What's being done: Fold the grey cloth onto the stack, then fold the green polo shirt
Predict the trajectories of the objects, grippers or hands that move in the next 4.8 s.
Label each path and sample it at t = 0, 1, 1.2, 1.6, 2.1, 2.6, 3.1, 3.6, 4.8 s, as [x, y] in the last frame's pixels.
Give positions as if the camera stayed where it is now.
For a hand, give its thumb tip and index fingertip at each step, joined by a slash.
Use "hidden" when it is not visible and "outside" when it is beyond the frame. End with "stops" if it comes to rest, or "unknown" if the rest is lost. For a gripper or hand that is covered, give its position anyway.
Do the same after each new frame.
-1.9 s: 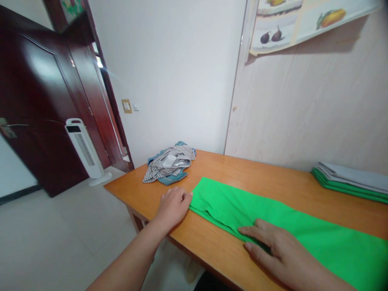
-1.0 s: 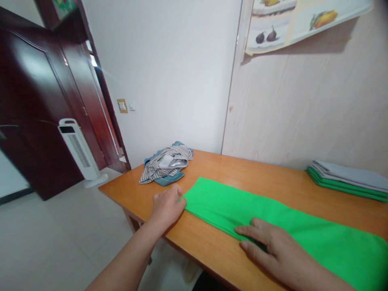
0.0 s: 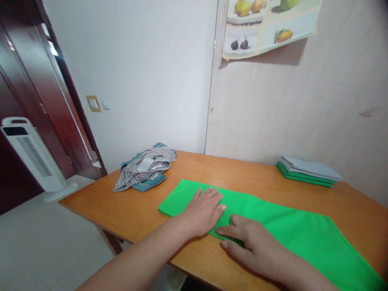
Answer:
left hand: [225, 207]/[225, 197] [239, 226]/[231, 205] [251, 219]/[243, 201] [261, 244]/[252, 208] stops
right hand: [225, 245]/[217, 237] [238, 215]/[245, 199] [241, 217]/[245, 200] [266, 200]/[261, 193] [271, 207]/[276, 200] [268, 221]/[278, 212] [295, 240]/[313, 229] [301, 221]/[313, 213] [280, 217]/[292, 209]

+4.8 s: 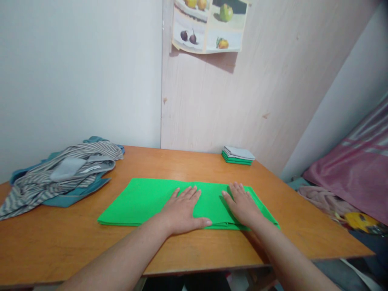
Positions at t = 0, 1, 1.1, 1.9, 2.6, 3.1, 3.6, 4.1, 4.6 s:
green polo shirt: [195, 204] [195, 204] [195, 204] [195, 204] [195, 204] [195, 204] [195, 204] [213, 213] [211, 216]
left hand: [210, 224]/[203, 192] [210, 221]/[201, 192] [206, 210]/[198, 188] [175, 193]/[168, 182] [161, 193]/[149, 182] [151, 195]/[142, 184] [122, 192]/[114, 199] [128, 205]/[119, 204] [130, 196]/[124, 199]
right hand: [223, 195]/[230, 186] [207, 199]/[214, 189] [206, 197]/[212, 187] [181, 202]/[189, 187] [181, 203]/[189, 188] unknown

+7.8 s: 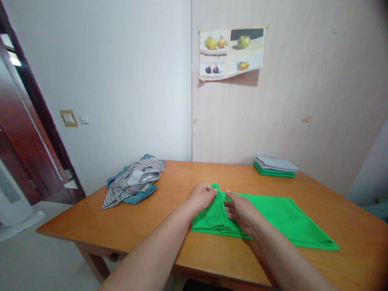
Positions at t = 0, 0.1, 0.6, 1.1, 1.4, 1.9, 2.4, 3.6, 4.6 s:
left hand: [216, 190]/[213, 196] [206, 184]/[205, 189] [201, 185]/[202, 185] [207, 181]/[206, 187] [208, 183]/[206, 189] [209, 187]/[206, 193] [216, 184]/[218, 189] [222, 193]/[224, 192] [213, 188]/[214, 188]
right hand: [224, 191]/[221, 196] [222, 193]/[219, 197] [218, 196]/[217, 194] [221, 198]/[223, 184] [226, 202]/[227, 187] [229, 204]/[229, 189] [230, 206]/[228, 189] [233, 188]/[230, 187] [219, 210]/[224, 193]

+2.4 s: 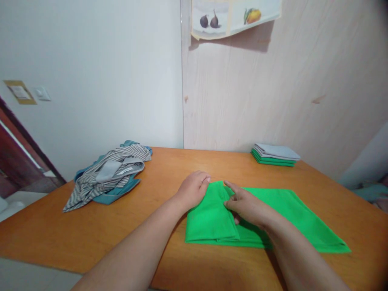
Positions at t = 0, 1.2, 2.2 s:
left hand: [210, 179]/[212, 184] [217, 189]/[219, 186] [207, 182]/[208, 182]
right hand: [225, 204]/[224, 183] [230, 183]/[226, 180] [212, 209]/[219, 187]

